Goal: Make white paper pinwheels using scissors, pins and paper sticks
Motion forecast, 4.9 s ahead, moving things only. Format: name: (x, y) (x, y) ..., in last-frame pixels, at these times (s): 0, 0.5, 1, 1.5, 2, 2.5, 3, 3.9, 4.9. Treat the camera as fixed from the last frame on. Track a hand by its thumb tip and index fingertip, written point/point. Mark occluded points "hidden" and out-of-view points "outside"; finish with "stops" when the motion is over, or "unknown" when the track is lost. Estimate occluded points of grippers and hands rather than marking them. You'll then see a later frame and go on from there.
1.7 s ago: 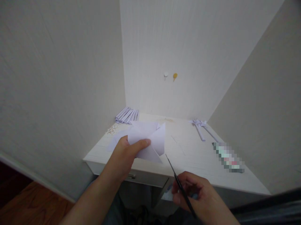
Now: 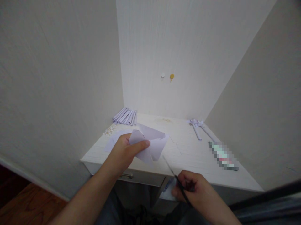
black-handled scissors: (175, 177) (200, 152) (185, 158) (174, 178) (173, 179) (170, 156) (166, 155) (165, 152) (167, 154)
white paper square with diagonal cuts: (149, 142) (160, 156) (153, 143) (149, 140) (149, 139) (140, 147) (143, 148) (154, 170) (154, 162)
left hand: (151, 142)/(152, 142) (162, 156)/(158, 155) (158, 143)/(157, 141) (153, 138)/(153, 134) (153, 138)/(153, 137) (144, 147)/(142, 146) (144, 151)/(142, 148) (141, 166)/(153, 163) (158, 161)/(156, 162)
right hand: (173, 187)/(181, 189) (178, 156)/(185, 156) (171, 166)/(175, 167) (166, 192)/(174, 195) (168, 194)/(182, 200) (169, 162)/(176, 162) (166, 160)/(171, 158) (156, 161)/(165, 151) (156, 164)/(169, 155)

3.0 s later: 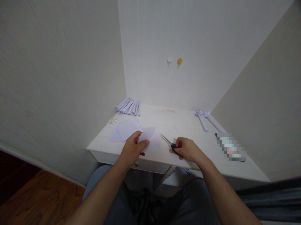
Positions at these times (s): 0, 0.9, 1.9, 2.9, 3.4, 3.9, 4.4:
black-handled scissors: (172, 145) (173, 142) (177, 144) (186, 157) (183, 160) (209, 152) (206, 147)
white paper square with diagonal cuts: (150, 138) (162, 161) (162, 153) (164, 136) (158, 128) (168, 141) (176, 148)
left hand: (151, 141)/(148, 138) (149, 156)/(161, 154) (167, 152)/(164, 153) (164, 138)/(164, 140) (158, 131)/(159, 131) (168, 141)/(166, 144) (176, 146)/(178, 147)
right hand: (172, 150)/(177, 149) (165, 151)/(173, 142) (165, 155)/(178, 145) (173, 165)/(193, 167) (172, 184)/(185, 170) (181, 157)/(185, 156) (181, 150)/(187, 156)

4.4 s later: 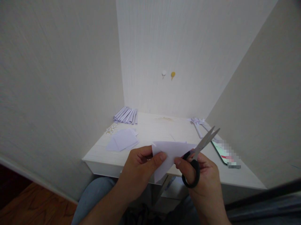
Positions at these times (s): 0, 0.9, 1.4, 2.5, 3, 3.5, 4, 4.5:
black-handled scissors: (194, 154) (173, 179) (172, 179) (180, 185) (180, 186) (180, 188) (180, 188) (185, 178)
white paper square with diagonal cuts: (168, 156) (158, 142) (157, 143) (165, 145) (166, 150) (167, 151) (166, 151) (160, 144)
left hand: (168, 154)/(170, 155) (156, 142)/(155, 148) (155, 144)/(156, 150) (165, 151)/(165, 156) (168, 157)/(167, 163) (166, 159)/(165, 165) (164, 158)/(163, 165) (161, 151)/(162, 154)
right hand: (173, 158)/(178, 164) (164, 196)/(180, 198) (164, 197)/(181, 198) (171, 209)/(186, 202) (173, 216)/(192, 207) (176, 214)/(194, 207) (175, 212)/(197, 206) (173, 196)/(184, 194)

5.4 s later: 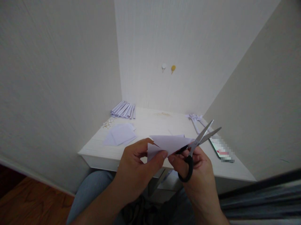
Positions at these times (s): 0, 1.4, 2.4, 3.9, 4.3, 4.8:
black-handled scissors: (193, 148) (196, 147) (179, 148) (159, 126) stops
white paper square with diagonal cuts: (167, 145) (166, 148) (148, 143) (154, 121) stops
left hand: (166, 152)/(170, 153) (169, 155)/(171, 151) (151, 147)/(149, 151) (151, 125)/(153, 124) stops
right hand: (167, 156)/(174, 149) (169, 157)/(176, 149) (165, 158)/(172, 155) (159, 125)/(159, 127) (162, 121)/(162, 118) (160, 124)/(158, 119)

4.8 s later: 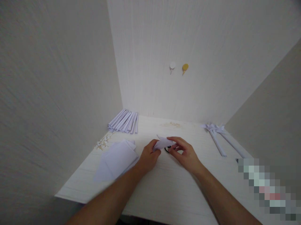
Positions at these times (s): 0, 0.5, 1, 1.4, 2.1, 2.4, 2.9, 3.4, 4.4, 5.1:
white paper square with diagonal cuts: (163, 144) (163, 143) (165, 146) (154, 155) (79, 178) (80, 176) (94, 169) (145, 176) (166, 196) (166, 189)
small white pin: hidden hidden hidden hidden hidden hidden hidden (182, 189) (174, 211) (183, 196)
left hand: (159, 151)/(162, 146) (159, 153)/(161, 150) (162, 148)/(162, 145) (154, 153)/(156, 154) (79, 175)/(86, 175) (81, 173)/(85, 170) (91, 168)/(95, 160) (147, 175)/(146, 164) (167, 205)/(170, 204) (165, 199)/(168, 200)
right hand: (169, 148)/(166, 140) (169, 149)/(166, 143) (171, 148)/(167, 146) (158, 151)/(155, 151) (103, 139)/(105, 135) (103, 138)/(106, 134) (119, 142)/(116, 141) (187, 192)/(182, 186) (175, 213)/(173, 212) (182, 201)/(178, 194)

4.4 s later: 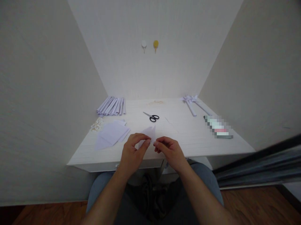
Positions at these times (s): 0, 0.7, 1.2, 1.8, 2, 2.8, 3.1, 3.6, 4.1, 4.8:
white paper square with diagonal cuts: (148, 136) (149, 137) (151, 139) (153, 139) (153, 140) (153, 141) (153, 141) (152, 141) stops
small white pin: (154, 143) (160, 137) (156, 141) stops
right hand: (154, 142)/(154, 145) (160, 138)/(158, 137) (156, 141)/(157, 141) stops

